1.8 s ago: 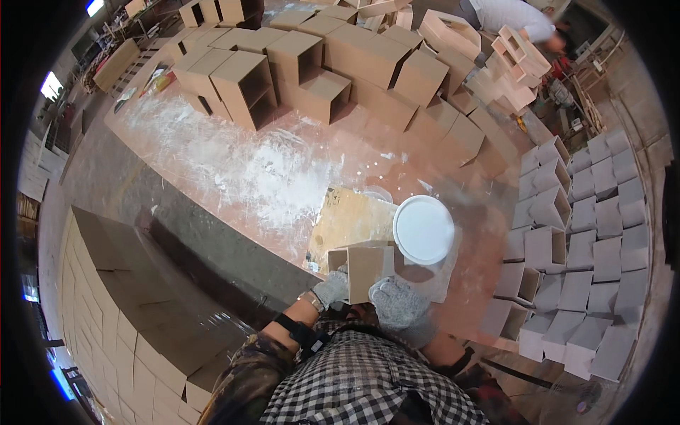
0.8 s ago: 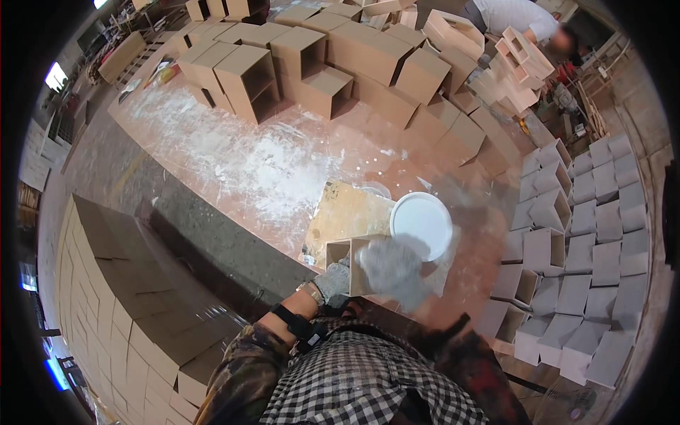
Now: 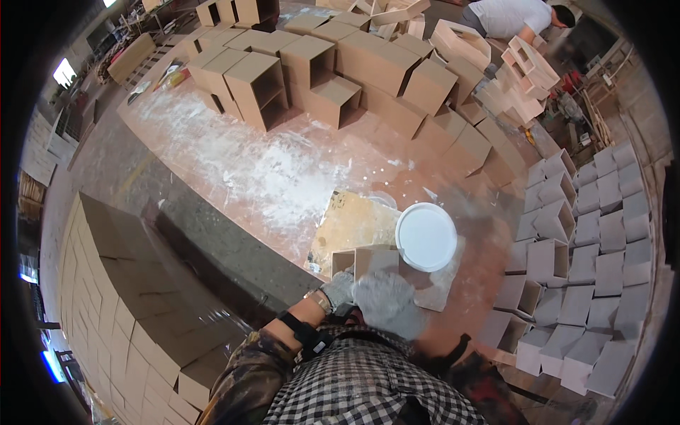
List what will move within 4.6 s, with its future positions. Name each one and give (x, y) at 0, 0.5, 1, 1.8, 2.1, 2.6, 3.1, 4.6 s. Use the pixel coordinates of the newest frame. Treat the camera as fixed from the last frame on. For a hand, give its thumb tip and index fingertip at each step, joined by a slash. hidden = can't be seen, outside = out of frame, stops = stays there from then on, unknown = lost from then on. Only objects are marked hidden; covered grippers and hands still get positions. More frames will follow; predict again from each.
paint-soaked rag: (371, 289) (405, 253) (417, 295) (382, 293) (392, 249) (382, 270) (384, 292) (436, 244)
left hand: (367, 292)/(368, 281) (363, 295)/(364, 279) (361, 296)/(362, 280) (368, 290)/(366, 275) (374, 292)/(373, 276) (380, 296)/(382, 272) (382, 292)/(383, 269) (373, 289)/(377, 271)
right hand: (365, 290)/(366, 286) (398, 255)/(399, 249) (407, 303)/(405, 295) (383, 300)/(381, 288) (384, 266)/(381, 255) (382, 282)/(377, 272) (383, 294)/(378, 288) (429, 244)/(431, 237)

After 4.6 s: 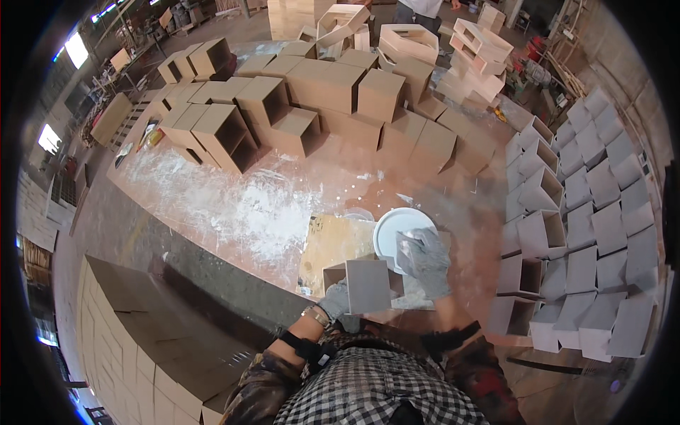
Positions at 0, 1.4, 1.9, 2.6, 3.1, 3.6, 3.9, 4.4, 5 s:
small open wooden box: (363, 285) (346, 272) (344, 270) hidden hidden hidden hidden hidden hidden
paint-soaked rag: (410, 246) (352, 311) (349, 298) (408, 301) (403, 287) (380, 276) (368, 270) (363, 270) (368, 244)
left hand: (365, 302)/(367, 284) (349, 289)/(347, 275) (346, 290)/(345, 277) unknown
right hand: (404, 248)/(403, 241) (345, 322)/(341, 313) (340, 308)/(339, 304) (419, 306)/(400, 299) (400, 278)/(395, 261) (375, 281)/(376, 252) (354, 295)/(348, 266) (355, 272)/(354, 264) (361, 255)/(358, 247)

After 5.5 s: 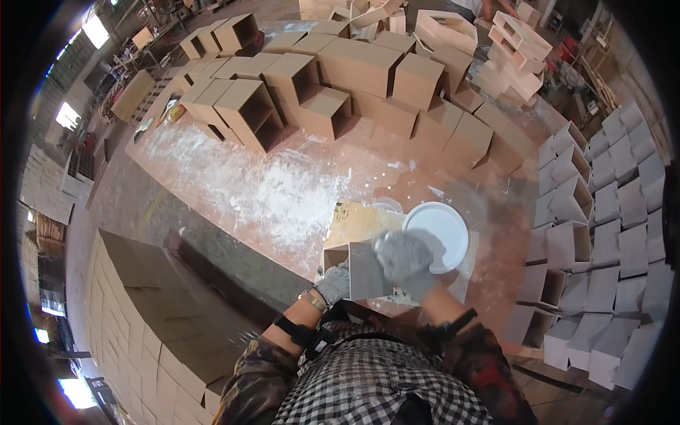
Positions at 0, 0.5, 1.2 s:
paint-soaked rag: (390, 249) (369, 281) (424, 248)
right hand: (380, 260)/(380, 251) (367, 278)/(362, 271) (412, 252)/(412, 238)

